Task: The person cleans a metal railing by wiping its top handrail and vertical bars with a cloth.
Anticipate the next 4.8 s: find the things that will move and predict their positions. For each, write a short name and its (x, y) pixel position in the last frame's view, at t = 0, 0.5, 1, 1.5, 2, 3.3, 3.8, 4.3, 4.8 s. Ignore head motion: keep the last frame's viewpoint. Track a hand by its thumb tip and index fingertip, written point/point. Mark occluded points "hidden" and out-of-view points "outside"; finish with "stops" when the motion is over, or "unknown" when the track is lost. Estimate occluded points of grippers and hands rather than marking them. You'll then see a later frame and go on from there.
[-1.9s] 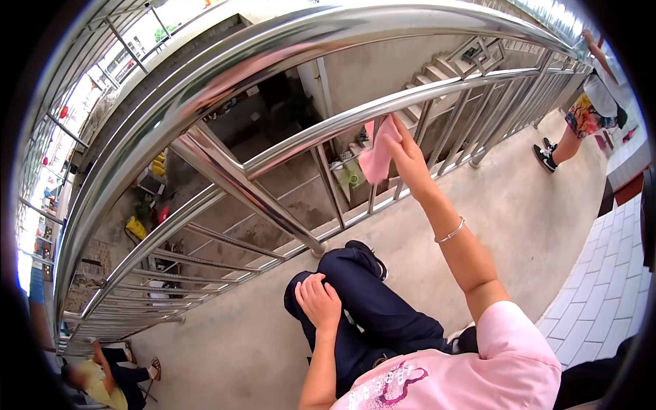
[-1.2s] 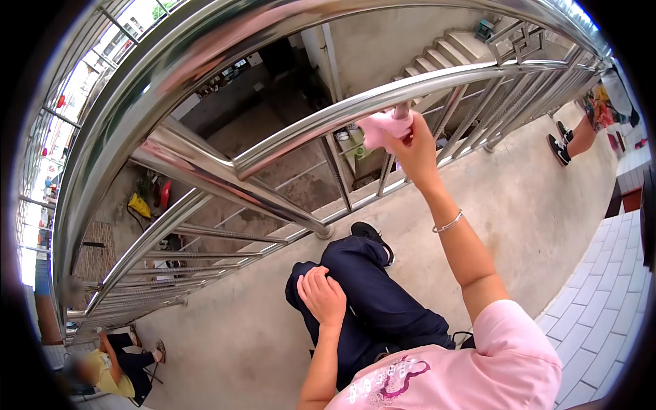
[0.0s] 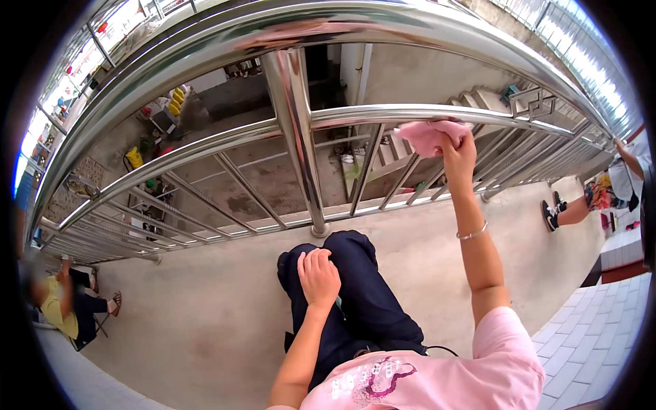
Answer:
pink cleaning cloth: (430, 135) (364, 139) (348, 198) (360, 155) (338, 161) (473, 140) (142, 52) (435, 22) (575, 107)
left hand: (330, 262)/(328, 254) (302, 162)/(288, 146) (320, 148)/(294, 140) (321, 149)/(287, 130) (318, 137)/(300, 128) (358, 142)/(328, 130) (355, 144)/(329, 122) (354, 139)/(321, 127) (353, 141)/(311, 123)
right hand: (441, 132)/(444, 123) (363, 134)/(375, 128) (347, 193)/(351, 190) (366, 154)/(366, 144) (339, 170)/(333, 144) (470, 147)/(482, 108) (165, 52)/(173, 43) (434, 39)/outside (573, 113)/(585, 84)

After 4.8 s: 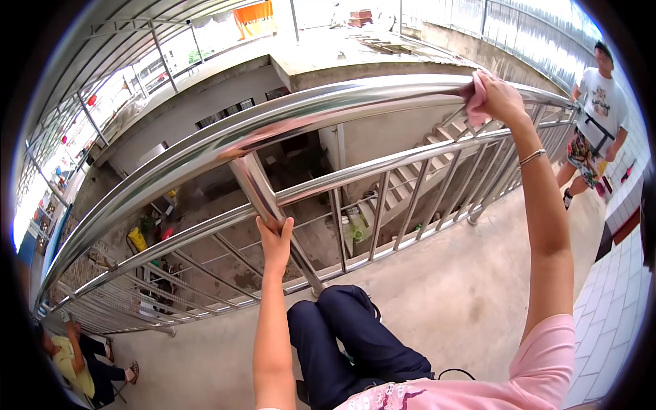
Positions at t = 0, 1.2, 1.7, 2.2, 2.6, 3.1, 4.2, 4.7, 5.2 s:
pink cleaning cloth: (477, 101) (443, 211) (483, 128) (461, 155) (432, 213) (429, 176) (413, 220) (393, 181) (377, 218)
right hand: (476, 108)/(479, 73) (445, 198)/(443, 191) (481, 133)/(484, 119) (451, 159)/(468, 143) (433, 202)/(426, 199) (428, 168)/(426, 159) (405, 220)/(410, 225) (386, 180)/(387, 181) (372, 213)/(375, 212)

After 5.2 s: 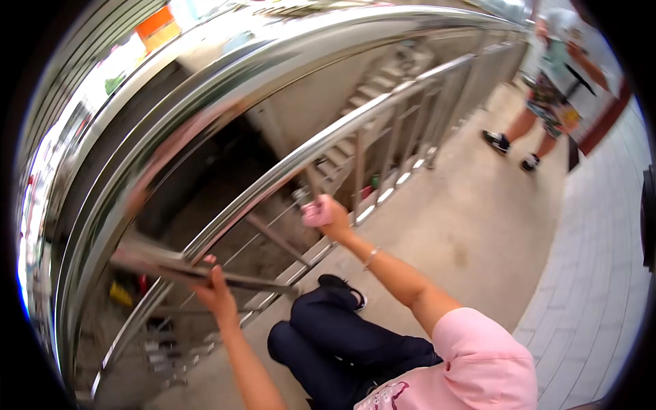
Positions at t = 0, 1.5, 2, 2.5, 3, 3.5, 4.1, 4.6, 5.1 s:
pink cleaning cloth: (317, 212) (255, 237) (280, 252) (300, 259) (207, 297) (101, 203) (69, 237) outside (85, 304)
left hand: (213, 267)/(197, 259) (219, 265)/(199, 268) (220, 264)/(203, 271) (222, 264)/(203, 268) (221, 263)/(197, 262) (147, 325)/(110, 321) (71, 299)/(63, 297) (115, 392)/(106, 375) (40, 275)/(36, 264)
right hand: (309, 209)/(313, 205) (242, 238)/(242, 226) (275, 251)/(273, 248) (294, 262)/(293, 259) (207, 310)/(182, 267) (86, 204)/(87, 156) (83, 235)/(85, 187) (75, 214)/(97, 187) (79, 225)/(100, 187)

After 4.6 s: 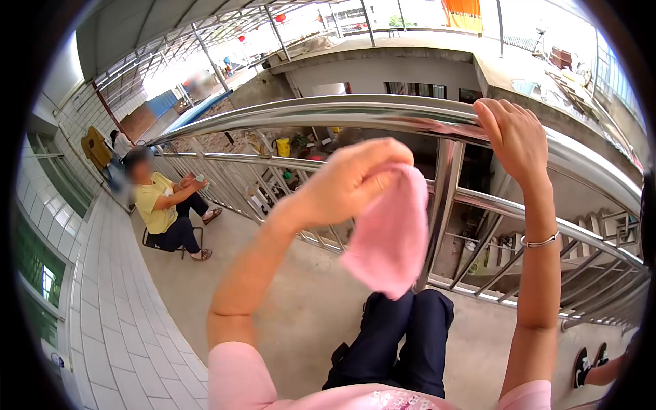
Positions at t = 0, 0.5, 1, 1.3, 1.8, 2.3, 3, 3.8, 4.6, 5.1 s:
pink cleaning cloth: (392, 228) (370, 124) (372, 133) (385, 139) (414, 143) (276, 134) (402, 136) (247, 163) (262, 158) (254, 156)
left hand: (397, 174)/(406, 163) (360, 72)/(359, 64) (383, 82)/(374, 92) (403, 85)/(395, 97) (427, 97)/(421, 98) (263, 100)/(270, 100) (434, 105)/(430, 98) (254, 141)/(250, 143) (245, 134)/(242, 131) (253, 149)/(247, 141)
right hand: (479, 107)/(487, 112) (473, 111)/(487, 113) (473, 109)/(487, 112) (473, 108)/(486, 115) (480, 105)/(485, 107) (475, 103)/(485, 110) (482, 105)/(486, 105) (488, 104)/(489, 101) (486, 106)/(485, 96) (497, 109)/(496, 101)

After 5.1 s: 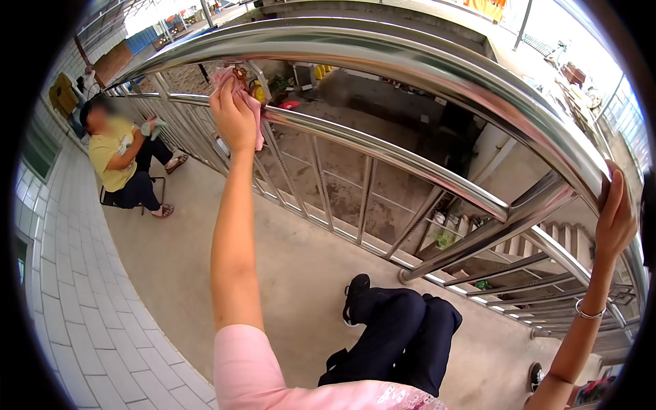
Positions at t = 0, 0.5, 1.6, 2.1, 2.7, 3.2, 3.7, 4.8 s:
pink cleaning cloth: (240, 102) (245, 109) (294, 119) (254, 113) (309, 123) (502, 230) (367, 172) (387, 253)
left hand: (239, 91)/(233, 79) (246, 101)/(239, 92) (293, 133)/(289, 117) (263, 116)/(253, 100) (314, 129)/(314, 118) (491, 233)/(504, 220) (378, 172)/(366, 161) (381, 242)/(385, 237)
right hand: (616, 178)/(610, 160) (617, 175)/(610, 159) (615, 175)/(609, 160) (615, 175)/(608, 161) (615, 173)/(610, 169) (619, 175)/(612, 176) (611, 173)/(607, 163) (610, 173)/(605, 159)

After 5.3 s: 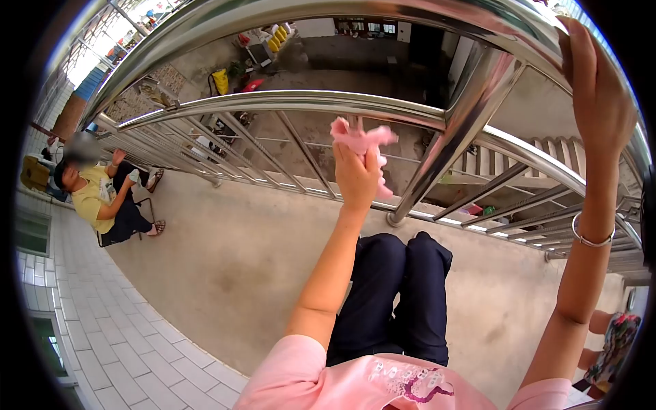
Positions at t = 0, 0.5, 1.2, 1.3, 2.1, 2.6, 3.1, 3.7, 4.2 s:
pink cleaning cloth: (363, 146) (363, 198) (364, 237) (367, 244) (411, 286) (448, 311) (446, 333) (637, 181) (575, 117)
left hand: (372, 147)/(353, 131) (364, 193)/(357, 191) (354, 225)/(361, 214) (354, 235)/(362, 222) (419, 295)/(412, 260) (430, 295)/(430, 274) (468, 306)/(473, 281) (431, 281)/(429, 265) (431, 273)/(429, 262)

